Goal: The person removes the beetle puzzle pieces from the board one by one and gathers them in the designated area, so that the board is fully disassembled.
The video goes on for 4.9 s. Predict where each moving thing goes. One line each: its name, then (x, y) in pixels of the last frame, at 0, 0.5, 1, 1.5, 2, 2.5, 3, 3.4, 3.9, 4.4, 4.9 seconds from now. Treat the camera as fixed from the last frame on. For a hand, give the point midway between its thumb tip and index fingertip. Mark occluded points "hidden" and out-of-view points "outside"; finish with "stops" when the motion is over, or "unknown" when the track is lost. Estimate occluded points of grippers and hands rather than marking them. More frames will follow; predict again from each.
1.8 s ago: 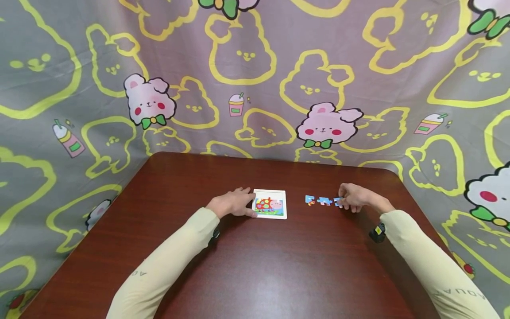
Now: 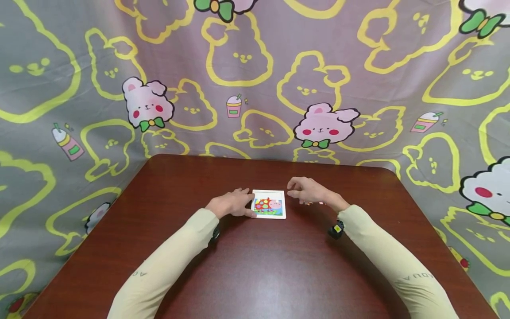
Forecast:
red spotted edge puzzle piece: (259, 204) (259, 204) (259, 204) (259, 204) (259, 204) (259, 204) (258, 204) (259, 205) (260, 204) (271, 202) (282, 203)
right hand: (288, 193) (275, 196) (267, 201) (261, 204) (261, 204) (261, 204) (260, 205) (257, 207) (258, 204) (271, 203) (284, 205)

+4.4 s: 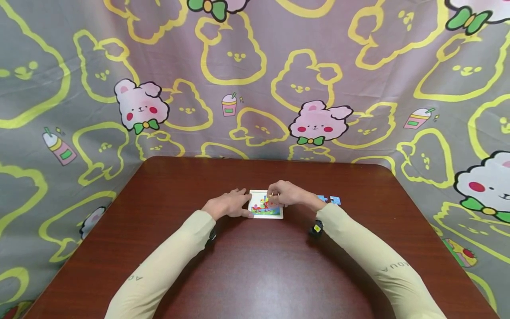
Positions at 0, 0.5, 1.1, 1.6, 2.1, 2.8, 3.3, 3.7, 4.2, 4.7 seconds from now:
red spotted edge puzzle piece: (269, 200) (280, 201) (296, 206) (305, 209) stops
right hand: (268, 201) (282, 203) (297, 208) (308, 210) (309, 207) (293, 201) (280, 199) (271, 200) (267, 203) (267, 204)

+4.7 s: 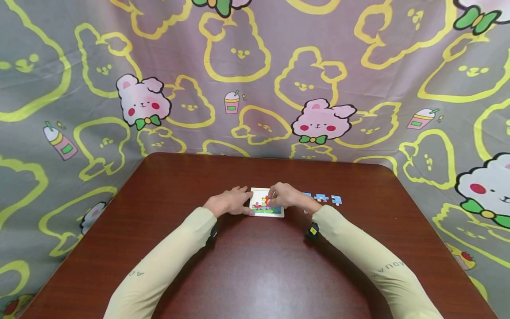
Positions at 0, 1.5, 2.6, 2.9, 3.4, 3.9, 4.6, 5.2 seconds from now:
red and yellow center puzzle piece: (267, 201) (267, 197) (279, 195) (289, 196) (305, 198) (320, 205) (323, 209) (325, 210)
right hand: (269, 202) (267, 198) (281, 195) (291, 195) (307, 197) (322, 204) (326, 208) (325, 207)

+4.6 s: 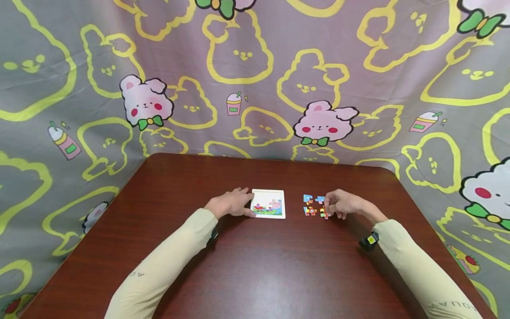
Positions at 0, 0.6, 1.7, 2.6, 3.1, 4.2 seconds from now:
right hand: (327, 211) (326, 210) (289, 197) (280, 203) (279, 203) (276, 204)

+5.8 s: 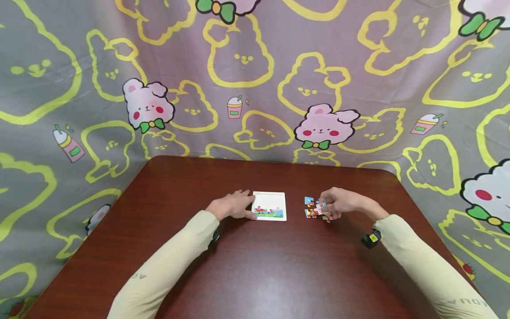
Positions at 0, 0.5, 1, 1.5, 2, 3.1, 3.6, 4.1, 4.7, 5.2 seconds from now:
pink beetle face puzzle piece: (321, 208) (333, 210) (339, 212) (341, 215) stops
right hand: (322, 211) (333, 211) (338, 212) (342, 215) (335, 210) (296, 201) (281, 204) (270, 204) (263, 209) (261, 212)

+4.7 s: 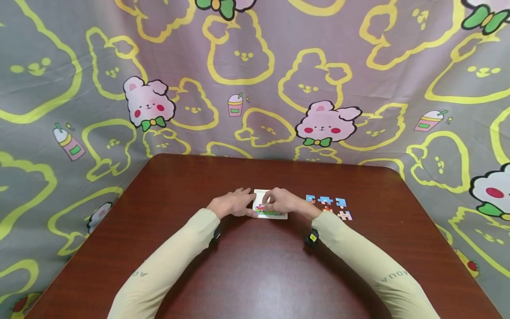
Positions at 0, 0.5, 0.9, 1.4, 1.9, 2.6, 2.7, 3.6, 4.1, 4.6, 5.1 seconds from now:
green flower corner puzzle piece: (261, 210) (260, 210) (261, 209) (261, 209) (261, 208) (275, 205) (279, 206) (304, 217) (312, 225) stops
right hand: (263, 208) (262, 211) (262, 211) (262, 210) (260, 208) (275, 204) (279, 204) (305, 216) (312, 222) (313, 222) (302, 211)

